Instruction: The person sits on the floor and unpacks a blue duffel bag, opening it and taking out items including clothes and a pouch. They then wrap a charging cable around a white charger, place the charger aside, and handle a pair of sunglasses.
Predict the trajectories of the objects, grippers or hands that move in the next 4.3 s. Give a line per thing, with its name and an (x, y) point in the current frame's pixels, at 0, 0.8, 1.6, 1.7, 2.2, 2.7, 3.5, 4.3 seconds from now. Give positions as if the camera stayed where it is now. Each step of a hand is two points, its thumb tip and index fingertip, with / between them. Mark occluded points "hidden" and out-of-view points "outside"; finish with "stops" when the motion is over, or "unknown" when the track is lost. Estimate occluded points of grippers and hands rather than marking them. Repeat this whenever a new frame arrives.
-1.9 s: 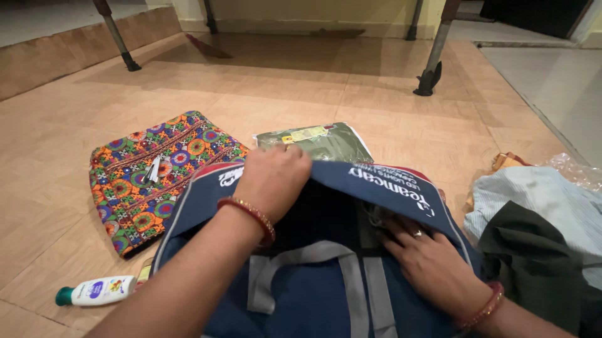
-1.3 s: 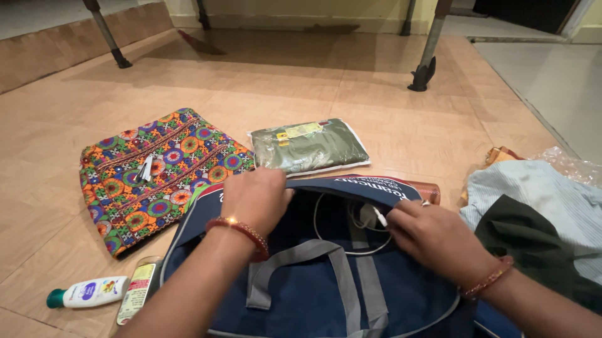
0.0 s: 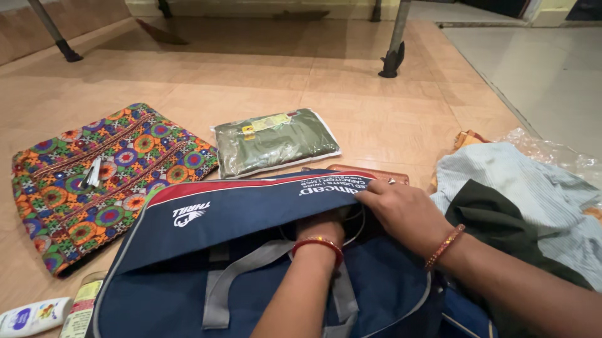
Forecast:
blue duffel bag: (268, 263) (276, 267) (248, 322) (248, 322) (248, 322) (315, 261) (307, 261) (287, 253)
white charger with cable: (356, 223) (358, 247) hidden hidden hidden hidden hidden hidden
left hand: (340, 212)/(338, 197) (346, 239)/(341, 217) outside/(13, 278) outside outside (128, 313)/(103, 321) (141, 298)/(130, 296) (204, 266)/(191, 244)
right hand: (373, 207)/(360, 195) (377, 216)/(362, 202) outside/(140, 320) outside (165, 309)/(136, 267) (361, 213)/(357, 169) (402, 228)/(411, 233) (363, 229)/(380, 217)

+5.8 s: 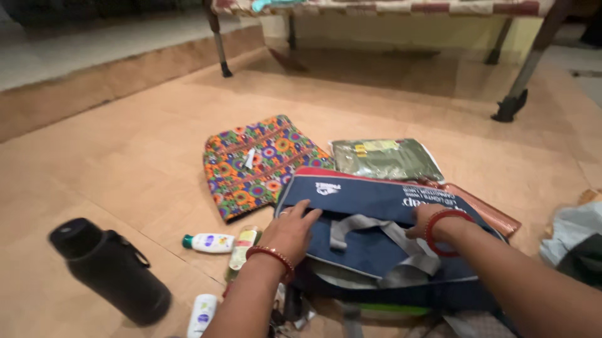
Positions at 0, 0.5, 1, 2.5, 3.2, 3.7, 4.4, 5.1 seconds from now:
blue duffel bag: (390, 239) (366, 238) stops
metal-framed sunglasses: (246, 320) (246, 320) (229, 329) (242, 270) (299, 139) (321, 136) (334, 121) (328, 113)
left hand: (307, 232)/(317, 211) (229, 251)/(226, 229) (231, 285)/(235, 278) (245, 259)/(245, 261) (277, 128)/(272, 117) (281, 132)/(282, 124) (301, 119)/(308, 120) (289, 95)/(303, 109)
right hand: (407, 237)/(417, 223) (318, 244)/(300, 226) (296, 258)/(282, 255) (298, 233)/(294, 218) (337, 137)/(332, 134) (352, 128)/(344, 121) (353, 120)/(356, 114) (355, 112)/(345, 121)

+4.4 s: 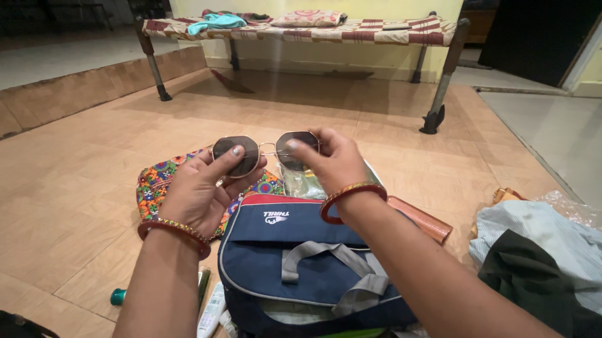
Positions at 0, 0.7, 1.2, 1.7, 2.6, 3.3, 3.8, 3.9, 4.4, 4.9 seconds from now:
metal-framed sunglasses: (267, 152) (259, 148) (258, 145) (255, 147) (249, 146) (241, 131) (230, 152) (237, 145) (276, 135) (271, 142)
left hand: (236, 148)/(244, 147) (220, 124)/(238, 136) (220, 118)/(240, 131) (214, 118)/(233, 131) (208, 110)/(231, 128) (233, 117)/(208, 107) (155, 120)/(194, 127) (165, 116)/(197, 122) (259, 157)/(271, 161) (246, 124)/(250, 165)
right hand: (291, 145)/(293, 138) (291, 137)/(283, 146) (285, 138)/(281, 155) (281, 151)/(277, 153) (274, 170)/(277, 164) (272, 139)/(267, 145) (265, 160)/(260, 160) (275, 149)/(271, 149) (299, 119)/(308, 112) (317, 107)/(313, 125)

